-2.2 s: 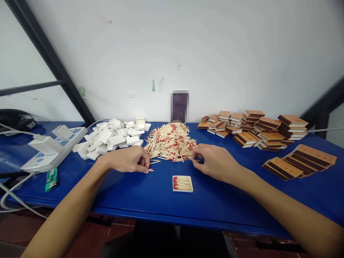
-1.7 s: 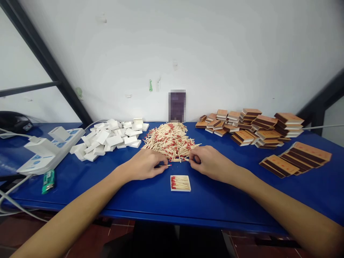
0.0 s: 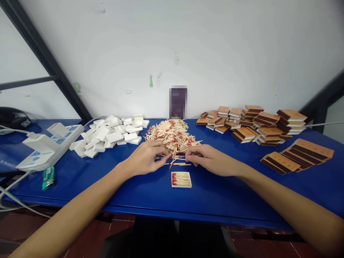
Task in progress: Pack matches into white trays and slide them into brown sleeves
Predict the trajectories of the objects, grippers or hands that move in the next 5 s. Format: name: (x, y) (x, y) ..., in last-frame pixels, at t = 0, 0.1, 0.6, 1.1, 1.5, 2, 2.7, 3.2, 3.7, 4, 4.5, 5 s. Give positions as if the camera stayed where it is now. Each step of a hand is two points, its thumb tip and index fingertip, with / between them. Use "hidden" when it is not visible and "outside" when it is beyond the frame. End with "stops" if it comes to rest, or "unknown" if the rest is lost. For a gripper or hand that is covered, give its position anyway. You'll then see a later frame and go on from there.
left hand: (167, 156)/(168, 158) (168, 158)/(169, 159) (169, 158)/(167, 161) (172, 163)/(173, 165) (171, 156)/(179, 151) (179, 162)/(179, 162) (172, 167)/(172, 165) (172, 165)/(174, 166) (174, 165)/(175, 166) (175, 166)/(176, 166) (160, 155)/(159, 158) (170, 168)/(170, 169)
right hand: (187, 156)/(193, 165) (188, 156)/(193, 164) (189, 156)/(190, 155) (189, 148)/(190, 149) (184, 161)/(178, 163) (189, 159)/(183, 156) (185, 165)/(183, 163) (185, 166)/(183, 166) (184, 165)/(182, 167) (184, 165)/(182, 167) (182, 168)/(181, 170) (182, 169)/(181, 170)

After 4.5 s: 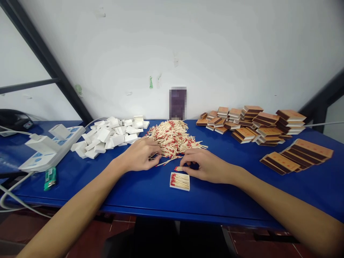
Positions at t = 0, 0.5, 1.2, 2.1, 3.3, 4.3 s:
left hand: (160, 156)/(160, 158) (170, 168)/(170, 169) (177, 181)/(175, 176) (169, 163)/(167, 162) (171, 155)/(170, 157) (172, 158)/(177, 154)
right hand: (182, 169)/(181, 170) (182, 170)/(181, 171) (183, 173)/(185, 173) (187, 155)/(187, 158) (181, 158)/(177, 152) (183, 152)/(182, 151)

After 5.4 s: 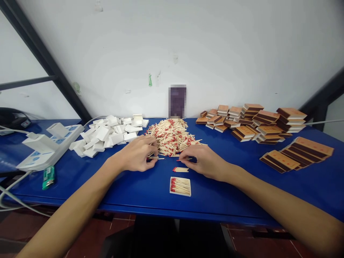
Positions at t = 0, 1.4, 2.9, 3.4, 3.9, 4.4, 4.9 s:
left hand: (155, 158)/(154, 160) (165, 160)/(166, 162) (170, 162)/(173, 161) (171, 162)/(174, 163) (172, 164)/(175, 165) (177, 169)/(174, 165) (176, 166)/(175, 165)
right hand: (183, 160)/(180, 163) (183, 163)/(181, 165) (184, 163)/(184, 164) (184, 164)/(179, 163) (183, 169)/(182, 166) (180, 165)/(182, 166) (180, 165)/(180, 166)

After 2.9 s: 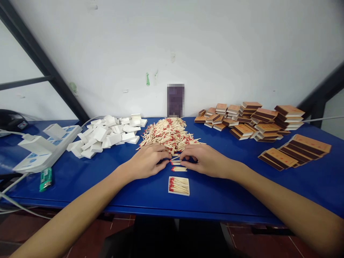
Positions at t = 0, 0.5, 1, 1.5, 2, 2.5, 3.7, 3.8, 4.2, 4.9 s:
bundle of red-tipped matches: (179, 168) (179, 167) (178, 167) (178, 164) (177, 163) (177, 163) (177, 163) (178, 162) (179, 185) hidden
left hand: (168, 162)/(171, 160) (170, 162)/(172, 163) (170, 163)/(174, 164) (175, 169)/(173, 164) (174, 165)/(173, 164) (174, 165)/(175, 161) (171, 166)/(174, 162) (165, 165)/(175, 159) (171, 164)/(175, 163) (170, 164)/(176, 164)
right hand: (182, 162)/(183, 164) (183, 163)/(178, 163) (182, 169)/(180, 166) (178, 165)/(180, 165) (179, 165)/(179, 165) (178, 164)/(173, 166) (181, 163)/(178, 166) (182, 163)/(180, 165) (185, 187)/(184, 194) (184, 175)/(186, 180)

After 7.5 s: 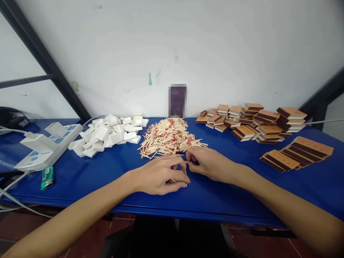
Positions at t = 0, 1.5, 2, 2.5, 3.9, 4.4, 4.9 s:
right hand: (189, 165)/(191, 165) (183, 177)/(181, 178) (180, 181)/(181, 183) (179, 190)/(169, 184) (177, 184)/(178, 184) (180, 170)/(179, 170) (183, 160)/(178, 157)

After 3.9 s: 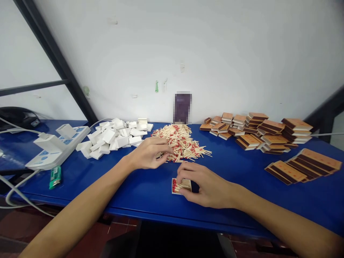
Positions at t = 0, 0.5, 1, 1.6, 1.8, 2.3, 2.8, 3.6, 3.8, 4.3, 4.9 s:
left hand: (169, 153)/(172, 156) (165, 148)/(167, 150) (170, 154)/(164, 160) (162, 164)/(162, 166) (167, 167)/(169, 169) (161, 162)/(163, 161) (165, 167)/(167, 169) (161, 163)/(163, 165) (162, 162)/(165, 162) (160, 160)/(165, 163) (167, 159)/(172, 157)
right hand: (182, 190)/(182, 190) (184, 176)/(183, 177) (187, 166)/(182, 163) (189, 166)/(190, 170) (191, 165)/(192, 168) (193, 163)/(187, 165) (192, 157)/(185, 157) (188, 167)/(182, 168) (188, 168)/(184, 171) (188, 168)/(186, 173) (188, 169)/(188, 173)

